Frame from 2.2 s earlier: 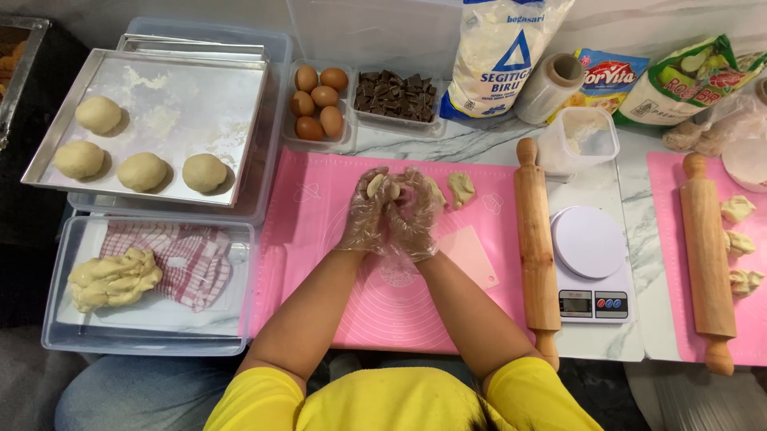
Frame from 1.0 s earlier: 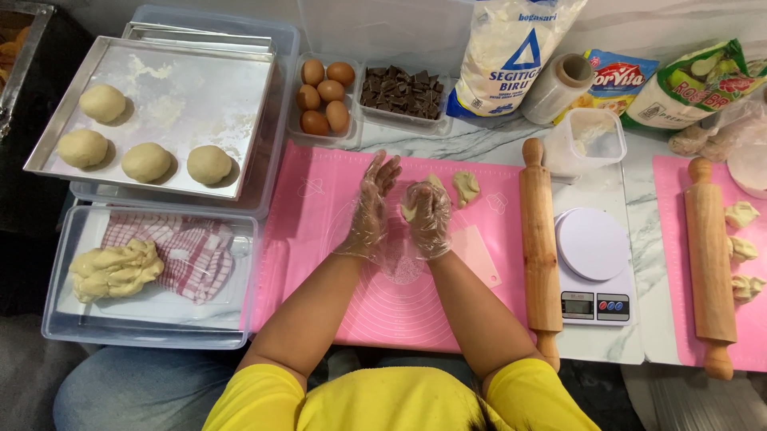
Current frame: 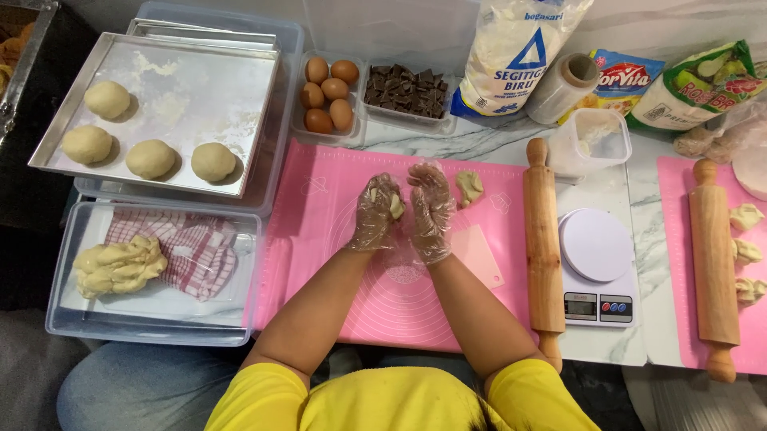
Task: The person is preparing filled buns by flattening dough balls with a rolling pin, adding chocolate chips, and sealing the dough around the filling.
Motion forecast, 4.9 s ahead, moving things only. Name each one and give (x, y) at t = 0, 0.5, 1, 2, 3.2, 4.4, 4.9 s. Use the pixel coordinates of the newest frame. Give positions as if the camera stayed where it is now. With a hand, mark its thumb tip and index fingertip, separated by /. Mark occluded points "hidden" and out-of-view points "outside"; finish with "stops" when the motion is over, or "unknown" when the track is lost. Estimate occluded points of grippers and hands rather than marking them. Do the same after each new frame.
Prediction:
small piece of dough: (388, 202) (412, 201) (430, 203) (393, 210) (412, 198) (410, 207) (423, 210)
left hand: (386, 184)/(388, 182) (384, 191)/(383, 168) (394, 195)/(390, 158) (415, 197)/(414, 191) (416, 205)/(415, 173) (404, 197)/(385, 166) (390, 209)/(401, 197)
right hand: (415, 186)/(424, 163) (394, 202)/(397, 175) (424, 180)/(425, 200) (396, 190)/(403, 163) (406, 181)/(408, 188) (398, 200)/(394, 176) (418, 191)/(404, 204)

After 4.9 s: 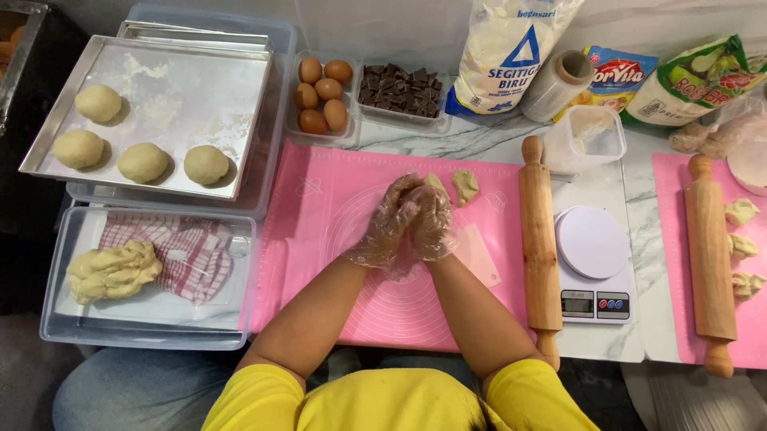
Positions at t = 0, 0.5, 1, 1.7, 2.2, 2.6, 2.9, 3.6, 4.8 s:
small piece of dough: (419, 204) (394, 186) (403, 205) (419, 196) (425, 205) (428, 206) (428, 196) (415, 189) (416, 192)
left hand: (386, 204)/(398, 191) (384, 179)/(391, 165) (416, 191)/(413, 187) (396, 193)/(400, 163) (424, 198)/(424, 185) (430, 219)/(426, 193) (432, 206)/(429, 188) (400, 185)/(398, 177) (405, 192)/(406, 177)
right hand: (414, 185)/(400, 198) (392, 182)/(407, 172) (402, 196)/(402, 174) (395, 186)/(390, 185) (429, 175)/(421, 191) (432, 201)/(449, 183) (430, 171)/(406, 175) (417, 192)/(443, 170) (444, 186)/(432, 185)

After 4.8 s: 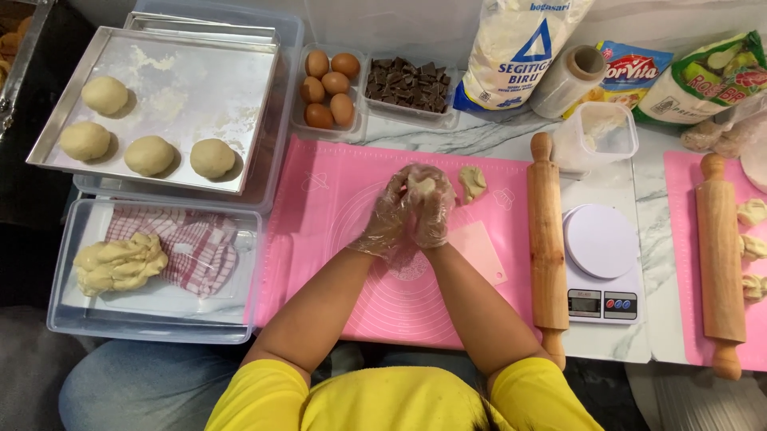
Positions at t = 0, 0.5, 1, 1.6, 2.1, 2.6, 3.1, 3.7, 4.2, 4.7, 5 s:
small piece of dough: (422, 188) (381, 190) (410, 187) (423, 204) (392, 188) (404, 194) (423, 197) (421, 204) (391, 189) (424, 190) (419, 198)
left hand: (411, 188)/(412, 173) (388, 173)/(386, 182) (378, 193)/(391, 162) (391, 184)/(392, 151) (415, 186)/(398, 161) (420, 202)/(410, 165) (423, 216)/(408, 157) (399, 186)/(394, 152) (386, 173)/(384, 167) (381, 170)/(386, 166) (385, 173)/(383, 148)
right hand: (451, 182)/(438, 181) (433, 191)/(445, 154) (415, 184)/(418, 162) (419, 181)/(417, 182) (431, 185)/(437, 157) (430, 186)/(417, 160) (405, 193)/(417, 172) (409, 200)/(417, 187) (388, 189)/(398, 162) (413, 177)/(423, 155) (401, 180)/(406, 188)

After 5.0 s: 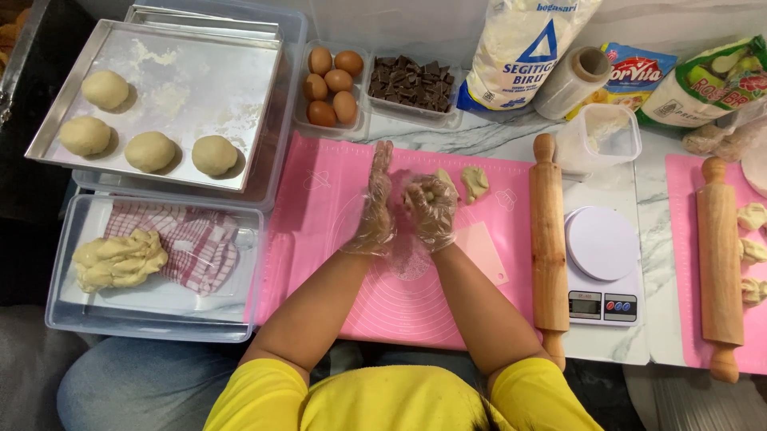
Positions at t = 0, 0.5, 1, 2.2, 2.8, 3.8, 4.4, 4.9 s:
small piece of dough: (422, 196) (407, 188) (424, 204) (428, 202) (406, 184) (425, 203) (412, 193) (434, 207)
left hand: (388, 171)/(386, 146) (405, 189)/(405, 160) (401, 185)/(433, 186) (376, 172)/(415, 161) (370, 171)/(411, 156) (377, 178)/(420, 163) (358, 171)/(391, 146) (373, 175)/(413, 157)
right hand: (404, 178)/(409, 187) (415, 190)/(409, 173) (396, 187)/(409, 175) (401, 191)/(404, 186) (395, 187)/(405, 164) (431, 177)/(418, 189) (391, 196)/(425, 163) (441, 185)/(421, 206)

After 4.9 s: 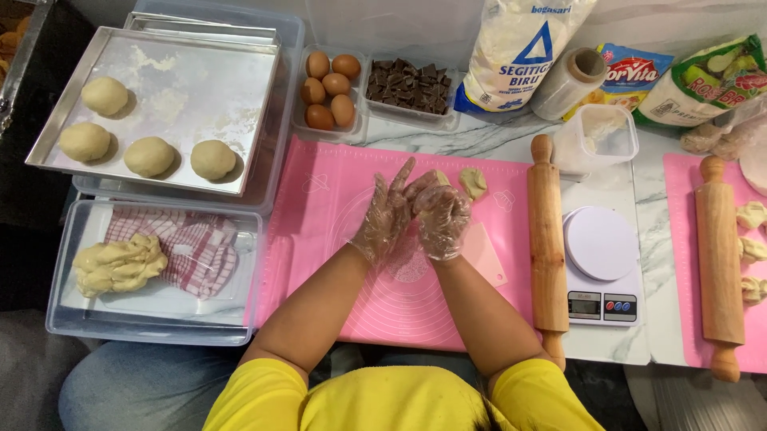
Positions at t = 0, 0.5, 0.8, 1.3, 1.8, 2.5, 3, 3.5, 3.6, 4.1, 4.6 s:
small piece of dough: (434, 208) (410, 188) (439, 194) (434, 209) (407, 193) (394, 194) (416, 208) (397, 193) (389, 199) (393, 217) (416, 197)
left hand: (372, 177)/(412, 159) (367, 172)/(398, 152) (412, 194)/(428, 187) (404, 193)/(418, 178) (423, 187)/(412, 164) (405, 186)/(403, 189) (376, 177)/(392, 154) (393, 177)/(401, 154) (387, 180)/(405, 155) (358, 174)/(374, 151) (321, 165)/(343, 151)
right hand: (440, 187)/(421, 208) (414, 185)/(439, 156) (430, 191)/(441, 178) (423, 193)/(430, 164) (431, 192)/(438, 163) (436, 183)/(431, 162) (413, 188)/(404, 189) (421, 191)/(435, 173) (415, 191)/(441, 161) (370, 219)/(374, 209) (420, 183)/(414, 178)

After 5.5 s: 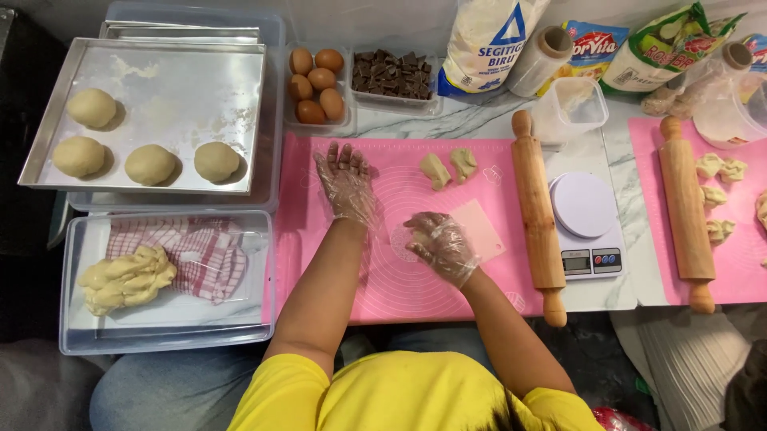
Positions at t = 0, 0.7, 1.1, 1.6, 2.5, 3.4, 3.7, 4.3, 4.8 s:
right hand: (404, 243)/(407, 223) (414, 246)/(422, 210) (367, 273)/(372, 223) (379, 228)/(394, 185) (371, 295)/(381, 226) (404, 262)/(428, 210) (366, 252)/(384, 194) (381, 238)/(408, 189) (438, 268)/(440, 223)

